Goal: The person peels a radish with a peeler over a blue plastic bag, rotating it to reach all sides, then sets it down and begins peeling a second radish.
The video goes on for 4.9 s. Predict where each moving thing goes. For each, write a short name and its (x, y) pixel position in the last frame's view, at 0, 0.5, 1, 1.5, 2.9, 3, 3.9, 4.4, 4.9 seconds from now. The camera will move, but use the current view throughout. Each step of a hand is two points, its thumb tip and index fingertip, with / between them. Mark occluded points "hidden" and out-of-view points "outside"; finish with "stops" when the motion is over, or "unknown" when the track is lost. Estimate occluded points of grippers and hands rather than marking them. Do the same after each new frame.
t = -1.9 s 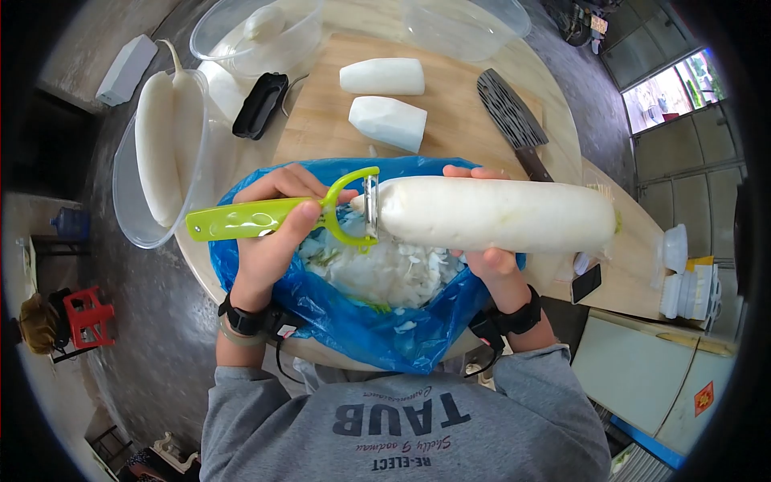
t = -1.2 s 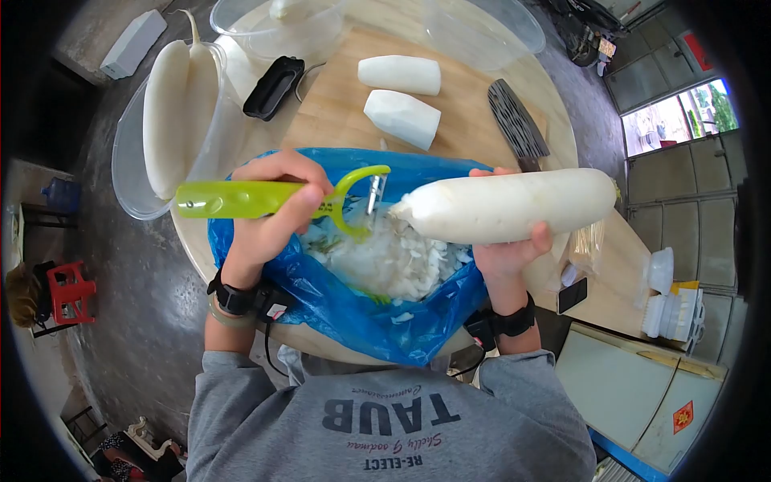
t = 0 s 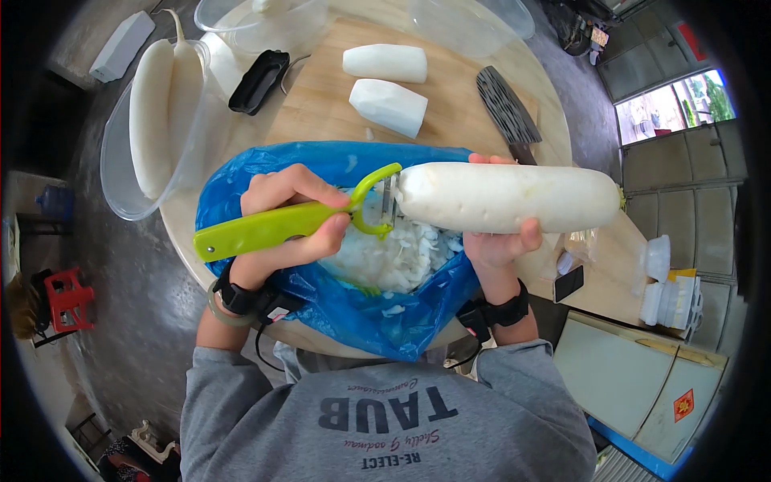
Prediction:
green vegetable peeler: (301, 219) (279, 208) (284, 200) (284, 215) (305, 239) (292, 228) (311, 244) (312, 245) (279, 219)
large whole white radish: (506, 199) (522, 202) (511, 218) (516, 219) (504, 195) (509, 198) (504, 200) (510, 224) (525, 225)
left hand: (343, 221)/(336, 204) (321, 203)/(314, 194) (328, 201)/(324, 195) (312, 221)/(311, 204) (346, 228)/(341, 224) (335, 212)/(330, 207) (355, 247)/(352, 233) (355, 242)/(349, 232) (324, 209)/(322, 203)
right hand: (540, 225)/(497, 155) (574, 227)/(530, 162) (543, 270)/(504, 181) (557, 267)/(517, 177) (544, 209)/(501, 157) (557, 212)/(516, 158) (525, 227)/(495, 156) (492, 270)/(506, 179) (538, 279)/(540, 183)

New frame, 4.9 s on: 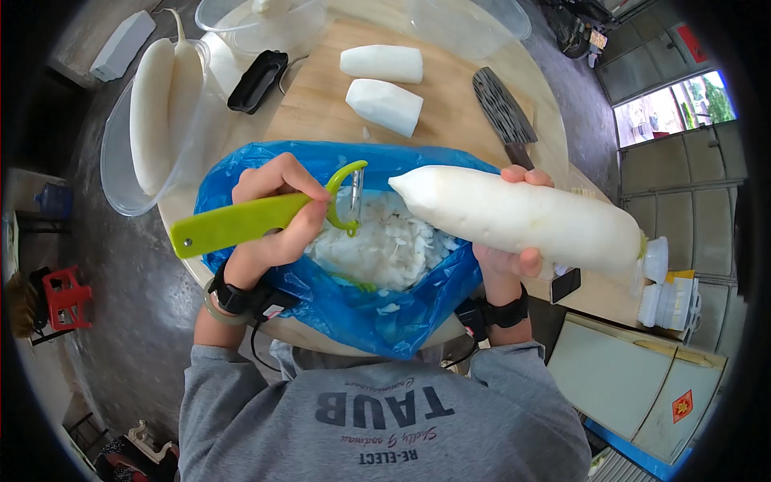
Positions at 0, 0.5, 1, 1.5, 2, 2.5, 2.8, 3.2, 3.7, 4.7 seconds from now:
green vegetable peeler: (275, 213) (299, 234) (272, 215) (281, 225) (307, 241) (275, 218) (307, 248) (284, 219) (294, 215) (316, 236)
large whole white radish: (518, 221) (498, 200) (519, 202) (498, 187) (495, 187) (499, 188) (498, 191) (511, 192) (509, 197) (503, 195)
left hand: (318, 204)/(316, 198) (341, 235)/(334, 218) (316, 202)/(308, 195) (324, 220)/(317, 207) (346, 241)/(343, 224) (306, 218)/(302, 203) (347, 248)/(345, 237) (326, 210)/(324, 204) (338, 202)/(339, 196) (360, 238)/(362, 228)
right hand: (531, 274)/(533, 179) (494, 231)/(490, 153) (545, 233)/(523, 156) (523, 219)/(504, 139) (516, 209)/(487, 152) (540, 203)/(507, 150) (522, 215)/(497, 152) (551, 214)/(527, 154) (529, 224)/(514, 155) (513, 225)/(508, 154)

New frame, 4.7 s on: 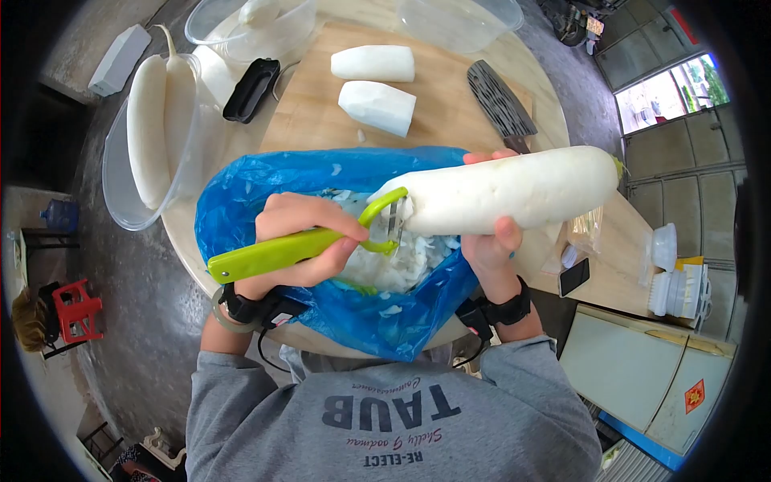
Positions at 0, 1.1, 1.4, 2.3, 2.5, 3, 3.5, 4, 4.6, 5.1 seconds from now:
green vegetable peeler: (310, 243) (272, 202) (265, 208) (293, 240) (272, 223) (270, 221) (283, 230) (284, 221) (299, 222) (285, 223)
large whole white radish: (499, 193) (502, 198) (494, 201) (492, 190) (491, 188) (480, 175) (482, 186) (491, 187) (491, 184) (482, 177)
left hand: (354, 243)/(355, 234) (316, 191)/(321, 189) (305, 198)/(312, 193) (326, 225)/(325, 206) (303, 213)/(308, 202) (290, 218)/(302, 203) (316, 230)/(319, 216) (322, 207)/(325, 202) (332, 207)/(337, 202) (321, 217)/(325, 207)
right hand: (509, 223)/(503, 149) (546, 215)/(521, 151) (520, 223)/(504, 151) (518, 216)/(502, 143) (521, 215)/(506, 141) (536, 187)/(487, 137) (512, 208)/(492, 140) (538, 200)/(510, 139) (535, 197)/(511, 141) (556, 201)/(510, 130)

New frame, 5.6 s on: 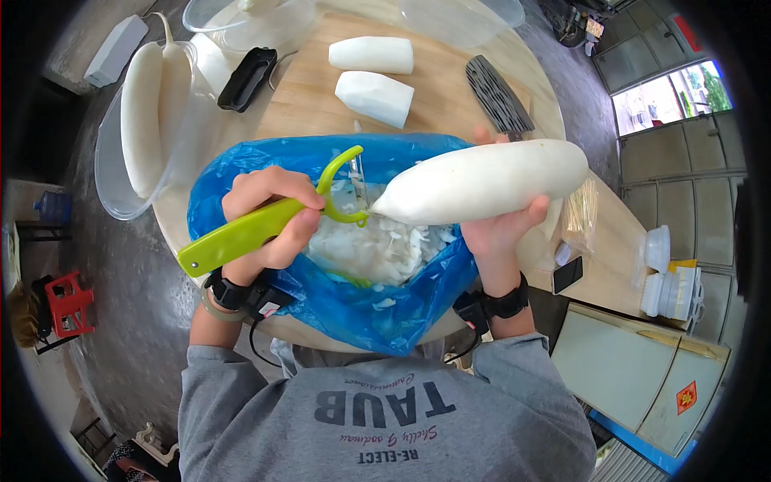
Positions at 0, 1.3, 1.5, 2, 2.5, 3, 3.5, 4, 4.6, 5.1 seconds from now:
green vegetable peeler: (275, 218) (286, 227) (281, 230) (253, 215) (251, 214) (273, 224) (237, 193) (264, 222) (266, 207) (242, 197)
large whole white radish: (482, 183) (481, 188) (477, 190) (474, 198) (458, 173) (462, 183) (464, 192) (462, 198) (469, 208) (471, 208)
left hand: (313, 213)/(311, 201) (326, 243)/(323, 216) (334, 227)/(322, 220) (289, 202)/(285, 201) (275, 198)/(282, 199) (315, 203)/(313, 186) (277, 166)/(274, 163) (310, 202)/(311, 195) (308, 197)/(309, 179) (256, 179)/(264, 162)
right hand: (551, 200)/(502, 127) (540, 208)/(500, 137) (527, 225)/(501, 140) (539, 227)/(502, 140) (527, 202)/(486, 132) (498, 215)/(474, 131) (532, 227)/(498, 141) (495, 247)/(483, 152) (495, 273)/(493, 172) (531, 259)/(509, 156)

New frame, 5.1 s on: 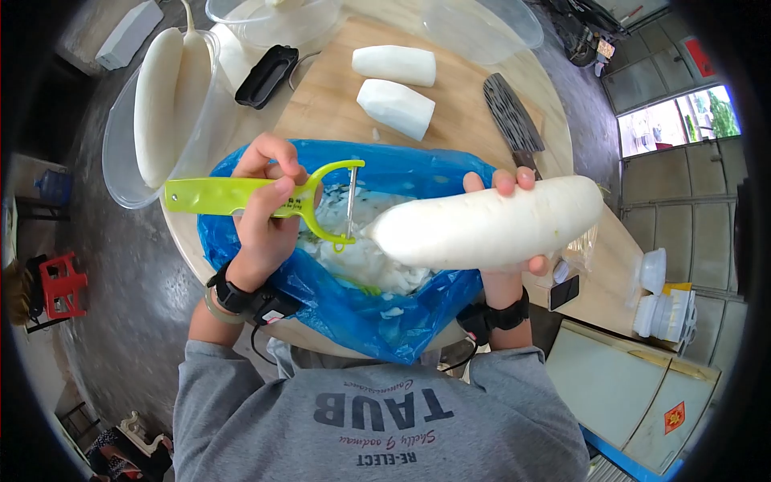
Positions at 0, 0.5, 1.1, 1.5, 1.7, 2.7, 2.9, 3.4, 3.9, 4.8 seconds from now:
green vegetable peeler: (265, 198) (298, 231) (297, 240) (266, 214) (282, 226) (293, 227) (316, 246) (290, 245) (325, 254) (306, 249)
large whole white radish: (488, 225) (478, 197) (481, 201) (490, 208) (491, 202) (488, 198) (486, 199) (488, 198) (487, 201) (487, 205)
left hand: (282, 181)/(290, 164) (347, 225)/(343, 208) (348, 234)/(338, 220) (315, 193)/(305, 178) (332, 216)/(327, 211) (343, 227)/(343, 212) (379, 249)/(373, 231) (350, 237)/(332, 220) (370, 245)/(364, 234) (361, 255)/(357, 235)
right hand: (540, 277)/(527, 178) (536, 226)/(506, 152) (528, 235)/(509, 156) (537, 235)/(511, 161) (534, 231)/(511, 156) (533, 225)/(503, 155) (533, 226)/(503, 156) (545, 218)/(518, 159) (539, 219)/(508, 159) (536, 232)/(509, 158)

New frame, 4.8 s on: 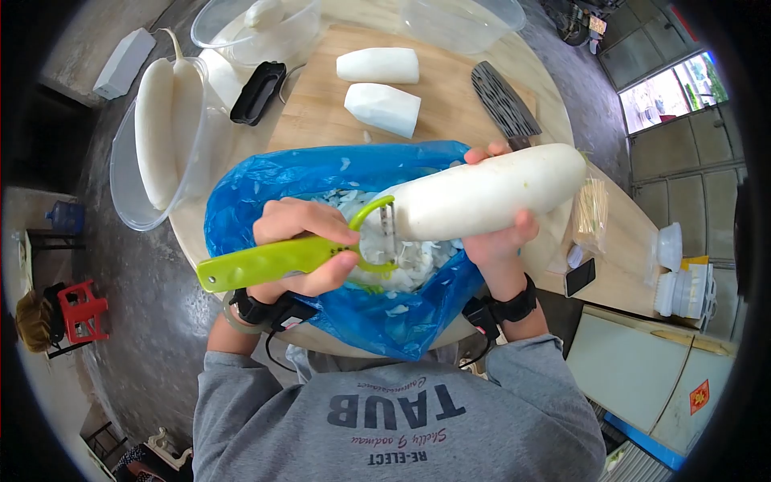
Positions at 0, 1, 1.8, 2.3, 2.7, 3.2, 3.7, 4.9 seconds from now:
green vegetable peeler: (300, 254) (268, 227) (287, 209) (245, 206) (330, 258) (296, 245) (305, 219) (291, 220)
large whole white radish: (477, 195) (453, 172) (439, 176) stops
left hand: (353, 256)/(347, 238) (310, 211)/(302, 208) (342, 192)/(330, 197) (254, 176)/(268, 188) (370, 258)/(366, 239) (345, 261)/(337, 224) (350, 208)/(346, 203) (342, 200)/(327, 206)
right hand: (528, 217)/(496, 145) (510, 176)/(465, 129) (490, 156)/(462, 144) (514, 146)/(464, 142) (500, 145)/(457, 143) (498, 148)/(458, 145) (486, 152)/(456, 146) (496, 145)/(457, 144)

